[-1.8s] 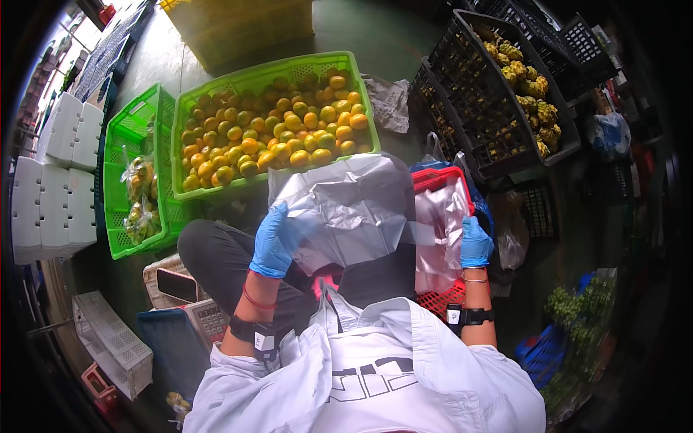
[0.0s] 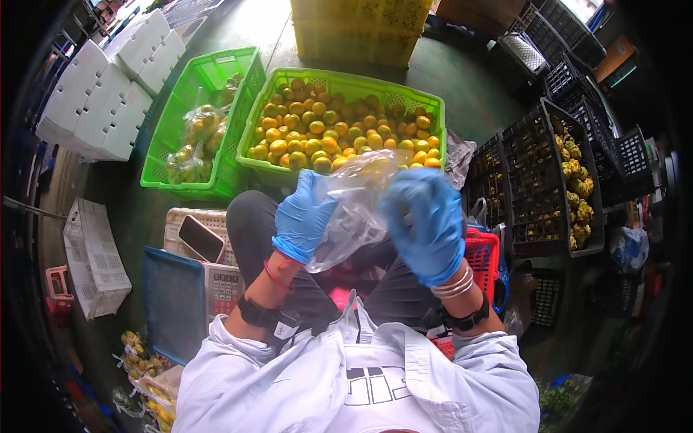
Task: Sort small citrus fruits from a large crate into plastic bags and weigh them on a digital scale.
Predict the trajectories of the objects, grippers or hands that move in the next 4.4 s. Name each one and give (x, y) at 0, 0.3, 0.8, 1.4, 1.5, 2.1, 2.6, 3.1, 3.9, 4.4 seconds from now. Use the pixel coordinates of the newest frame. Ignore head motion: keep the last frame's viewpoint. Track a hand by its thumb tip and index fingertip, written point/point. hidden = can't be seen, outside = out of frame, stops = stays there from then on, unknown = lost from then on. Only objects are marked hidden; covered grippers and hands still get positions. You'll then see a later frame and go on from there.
clear plastic bag: (352, 211) (333, 202) (347, 195) (311, 107) (306, 94) (306, 92) (305, 99) (305, 100) (315, 109) (314, 114)
left hand: (343, 194)/(326, 179) (304, 184)/(300, 185) (361, 237)/(375, 217) (290, 98)/(290, 96) (292, 88)/(291, 85) (309, 80)/(296, 81) (303, 76)/(291, 77) (305, 76)/(299, 81) (304, 92)/(299, 101) (300, 98)/(294, 116)
right hand: (380, 205)/(393, 198) (382, 225)/(382, 218) (376, 191)/(377, 183) (328, 113)/(333, 97) (315, 105)/(323, 87) (306, 97)/(309, 90) (311, 82)/(319, 84) (313, 86)/(316, 93) (315, 99)/(314, 111) (320, 100)/(315, 110)

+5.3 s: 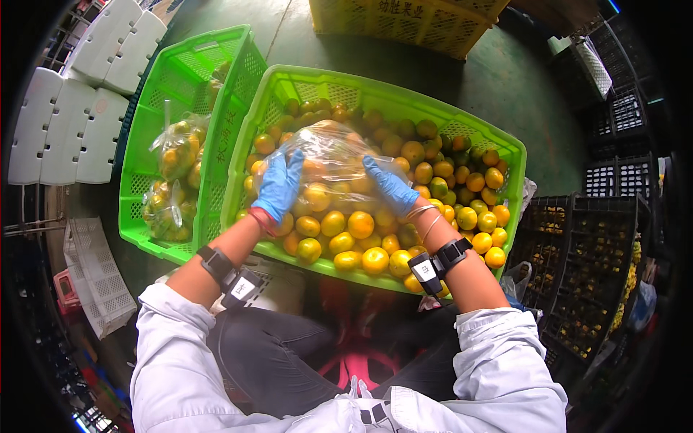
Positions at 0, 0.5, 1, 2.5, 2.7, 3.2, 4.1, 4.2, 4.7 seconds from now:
clear plastic bag: (330, 165) (331, 156) (342, 165) (312, 114) (335, 121) (346, 120) (342, 119) (331, 117) (336, 121)
left hand: (302, 150)/(293, 141) (322, 112)/(308, 125) (311, 116)/(321, 134) (301, 128)/(291, 116) (325, 145)/(329, 141) (304, 89)/(311, 104) (320, 92)/(329, 114) (290, 91)/(315, 105) (315, 99)/(331, 111)
right hand: (365, 155)/(359, 154) (357, 136)/(344, 141) (375, 137)/(346, 156) (321, 151)/(349, 106) (338, 147)/(376, 115) (373, 96)/(378, 108) (354, 122)/(377, 112) (343, 121)/(366, 111) (346, 108)/(363, 115)

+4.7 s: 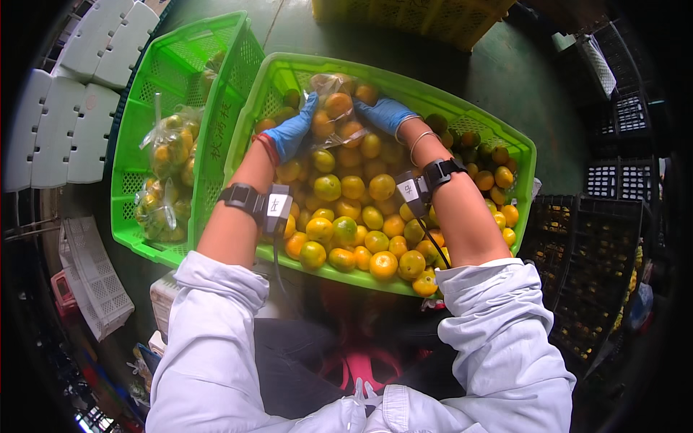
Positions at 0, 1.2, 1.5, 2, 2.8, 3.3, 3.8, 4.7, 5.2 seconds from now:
clear plastic bag: (338, 111) (389, 156) (377, 117) (388, 111) (371, 192) (345, 268) (329, 270) (289, 273) (283, 275)
left hand: (316, 88)/(332, 101) (375, 211)/(347, 179) (365, 119)/(360, 123) (309, 83)/(311, 90) (183, 150)/(209, 77) (256, 217)/(250, 155) (282, 235)/(271, 178) (282, 264)/(266, 207) (229, 263)/(208, 201)
right hand: (349, 98)/(366, 105) (400, 204)/(412, 161) (366, 124)/(388, 116) (449, 95)/(453, 97) (486, 152)/(489, 121) (371, 243)/(361, 205) (362, 234)/(361, 206) (384, 291)/(344, 230) (438, 227)/(429, 223)

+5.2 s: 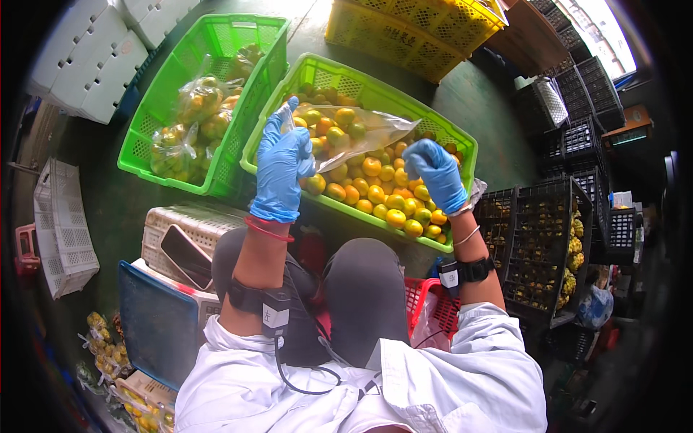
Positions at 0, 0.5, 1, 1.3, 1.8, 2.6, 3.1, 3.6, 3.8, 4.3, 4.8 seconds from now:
clear plastic bag: (341, 132) (347, 136) (332, 138) (348, 138) (332, 138) (122, 375) (158, 390) (156, 401) (156, 401) (150, 404) (156, 391)
yellow-green citrus fruit: hidden hidden hidden (412, 220) (360, 153) hidden hidden hidden hidden hidden hidden
left hand: (305, 129)/(297, 99) (310, 128)/(303, 101) (304, 128)/(297, 105) (313, 127)/(306, 103) (310, 126)/(301, 102) (117, 423)/(96, 397) (161, 408)/(152, 398) (145, 427)/(137, 423) (129, 404)/(123, 401) (131, 372)/(115, 343) (141, 388)/(145, 373)
right hand: (410, 158)/(405, 154) (389, 208)/(394, 185) (353, 118)/(356, 100) (401, 224)/(410, 211) (360, 141)/(355, 128) (116, 261)/(95, 248) (162, 348)/(150, 350) (385, 164)/(385, 161) (282, 250)/(262, 244) (155, 378)/(155, 376) (144, 361)/(118, 337)

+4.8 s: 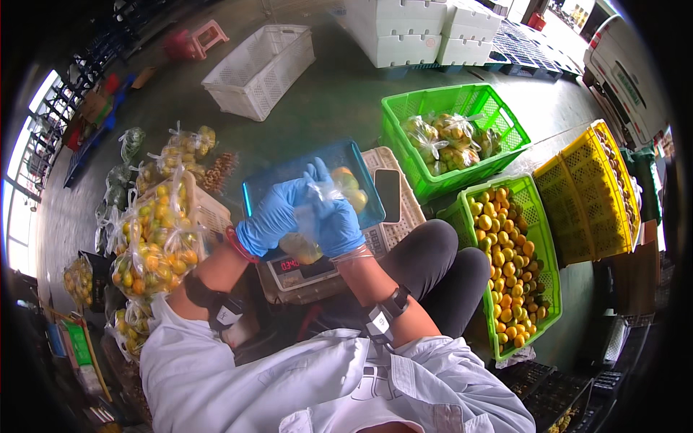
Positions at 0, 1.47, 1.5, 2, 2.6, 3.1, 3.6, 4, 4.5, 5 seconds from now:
clear plastic bag: (322, 211) (321, 217) (322, 216) (322, 212) (327, 211) (325, 211) (326, 209) (366, 216) (462, 140) (463, 131)
left hand: (318, 193)/(323, 195) (306, 203)/(312, 179) (310, 205)/(313, 180) (319, 190)/(322, 178) (310, 187)/(314, 183) (313, 197)/(318, 188) (292, 175)/(306, 159) (341, 217)/(348, 199) (456, 111)/(448, 113) (458, 107)/(459, 107)
right hand: (323, 191)/(315, 158) (331, 188)/(324, 175) (325, 187)/(317, 173) (334, 195)/(340, 163) (310, 204)/(320, 167) (321, 199)/(334, 184) (334, 249)/(337, 257) (355, 226)/(359, 207) (534, 374)/(540, 370) (477, 409)/(479, 407)

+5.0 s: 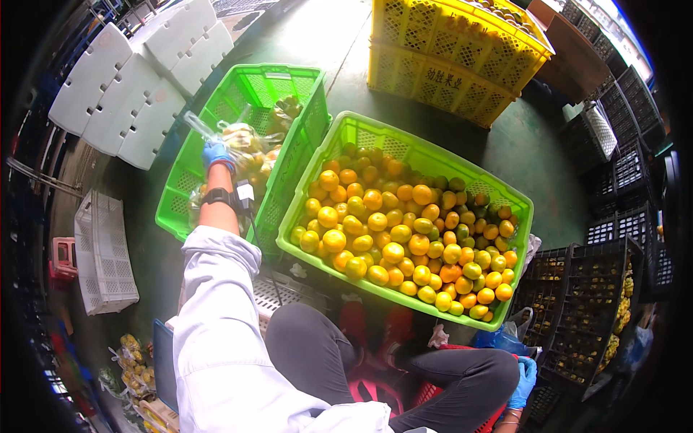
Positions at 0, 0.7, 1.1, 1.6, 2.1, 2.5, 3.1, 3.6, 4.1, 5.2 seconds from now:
clear plastic bag: hidden hidden outside (436, 375) (522, 417) (440, 431) (450, 431) (430, 420) (379, 376) (486, 357)
left hand: (217, 131)/(219, 129) (362, 77)/(371, 61) (377, 264)/(395, 256) (423, 405)/(437, 399) (453, 413)/(462, 395) (406, 386)/(412, 375) (418, 415)/(434, 397) (411, 383)/(398, 389) (285, 301)/(256, 271) (440, 387)/(429, 339)
right hand: (519, 362)/(519, 358) (311, 403)/(273, 405) outside (430, 390)/(428, 393) (526, 415)/(527, 411) (440, 417)/(473, 392) (456, 403)/(459, 399) (458, 398)/(485, 397) (470, 370)/(475, 371) (511, 365)/(520, 364)

